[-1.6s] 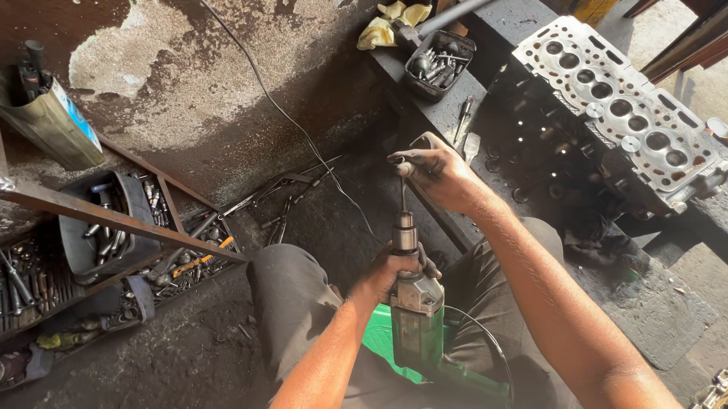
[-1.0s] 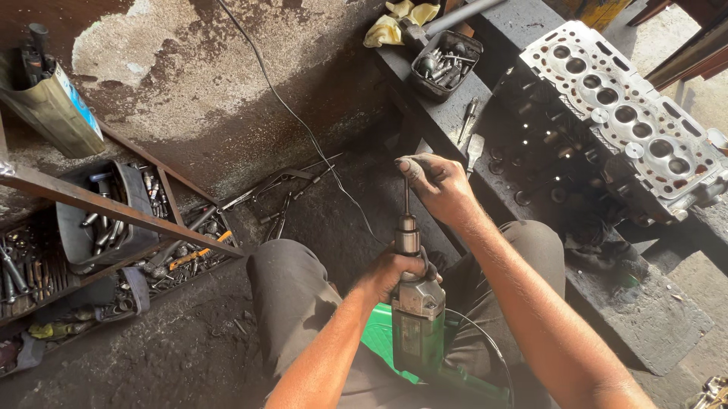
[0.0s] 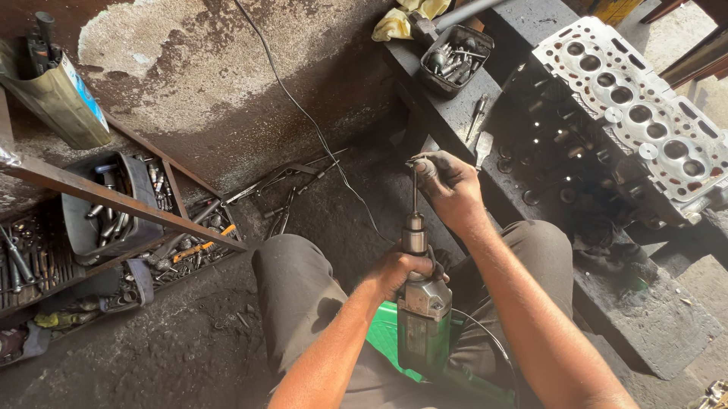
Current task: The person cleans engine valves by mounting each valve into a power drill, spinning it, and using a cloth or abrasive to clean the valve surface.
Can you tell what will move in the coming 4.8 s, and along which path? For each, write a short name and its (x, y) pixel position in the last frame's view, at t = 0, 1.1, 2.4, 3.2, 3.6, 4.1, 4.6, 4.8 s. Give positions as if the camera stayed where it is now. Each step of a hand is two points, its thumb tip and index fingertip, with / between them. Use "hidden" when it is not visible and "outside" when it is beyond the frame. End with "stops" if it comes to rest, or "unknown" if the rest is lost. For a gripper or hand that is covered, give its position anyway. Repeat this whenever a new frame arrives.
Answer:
green and silver power drill: (423, 315) (424, 312) (410, 302) (389, 327) (393, 345) (378, 341) (384, 333) (385, 329)
steel engine valve: (414, 182) (413, 171) (390, 167) (340, 197) (340, 227) (332, 234) (348, 225) (353, 222)
small piece of abrasive cloth: (433, 166) (426, 179) hidden hidden hidden hidden hidden hidden
left hand: (428, 270)/(433, 265) (429, 268)/(433, 263) (407, 253)/(410, 250) (382, 281)/(383, 284) (380, 292)/(381, 286) (379, 293)/(376, 286) (394, 284)/(384, 280) (398, 278)/(388, 274)
right hand: (417, 166)/(413, 166) (410, 172)/(401, 184) (491, 283)/(481, 259) (374, 359)/(398, 277) (376, 385)/(392, 307) (364, 366)/(385, 311) (371, 356)/(393, 300) (372, 354)/(393, 299)

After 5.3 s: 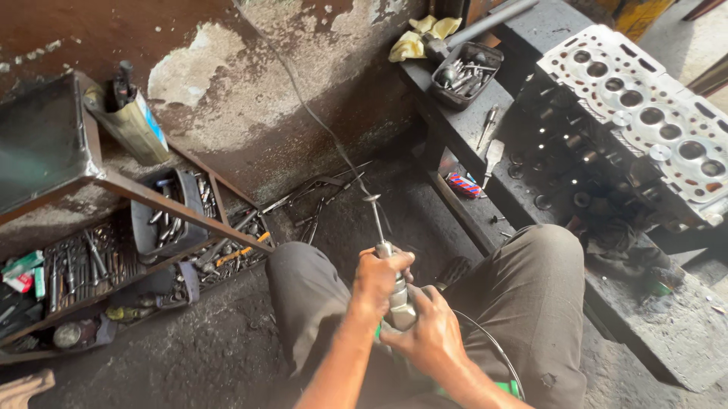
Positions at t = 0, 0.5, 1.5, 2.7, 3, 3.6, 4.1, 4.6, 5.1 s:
green and silver power drill: (399, 309) (402, 313) (414, 335) (360, 316) (367, 318) (372, 334) (407, 335) (413, 348) (414, 351)
steel engine valve: (374, 211) (376, 216) (518, 140) (599, 75) (575, 87) stops
steel engine valve: hidden hidden hidden hidden hidden hidden (534, 108) (406, 199) (390, 218)
left hand: (411, 259)/(404, 264) (398, 257)/(396, 256) (370, 322)/(401, 290) (341, 294)/(377, 283) (344, 311)/(377, 279) (321, 325)/(371, 276) (395, 290)/(412, 266) (421, 294)/(430, 268) (424, 290)/(430, 270)
right hand: (388, 332)/(402, 293) (391, 334)/(404, 291) (484, 165)/(504, 121) (600, 67)/(615, 44) (579, 133)/(577, 119) (555, 170)/(563, 154) (542, 151)/(542, 136) (403, 239)/(408, 175) (402, 259)/(387, 201)

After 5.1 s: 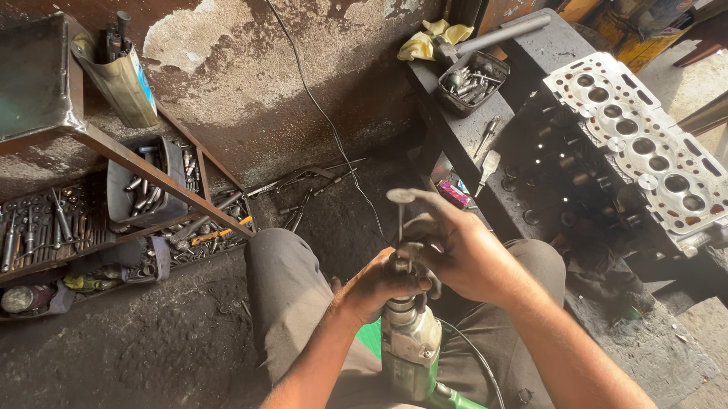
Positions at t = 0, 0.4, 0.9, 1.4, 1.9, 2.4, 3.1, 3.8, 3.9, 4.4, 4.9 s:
green and silver power drill: (411, 347) (393, 309) (390, 272) (386, 270) (396, 288) (406, 301) (410, 309) (396, 318) (399, 318) stops
steel engine valve: (400, 211) (337, 181) (334, 164) (333, 166) (379, 169) (401, 179) (397, 189) (379, 195) (384, 194) (389, 196) (394, 197)
small piece of abrasive cloth: hidden hidden hidden hidden hidden hidden hidden hidden hidden (573, 200) (403, 189)
left hand: (426, 287)/(432, 267) (372, 219)/(371, 221) (360, 197)/(362, 197) (374, 202)/(365, 202) (395, 221)/(396, 225) (410, 239)/(415, 243) (408, 254)/(411, 257) (391, 268)/(396, 269) (394, 267)/(399, 267) (397, 269)/(403, 268) (404, 271)/(411, 269)
right hand: (409, 254)/(400, 193) (431, 366)/(423, 284) (432, 314)/(420, 266) (423, 310)/(417, 261) (411, 357)/(427, 289) (437, 372)/(441, 358) (453, 379)/(447, 350) (567, 216)/(559, 202) (568, 215)/(563, 205) (549, 201)/(555, 193) (410, 174)/(398, 181)

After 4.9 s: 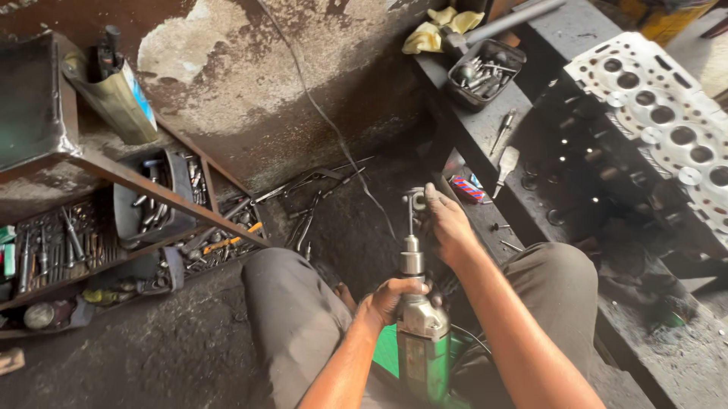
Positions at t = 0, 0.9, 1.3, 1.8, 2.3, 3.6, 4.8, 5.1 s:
right hand: (426, 184)/(413, 192) (396, 195)/(393, 200) (398, 197)/(397, 199) (401, 193)/(397, 201) (399, 200)/(396, 199) (404, 196)/(400, 201) stops

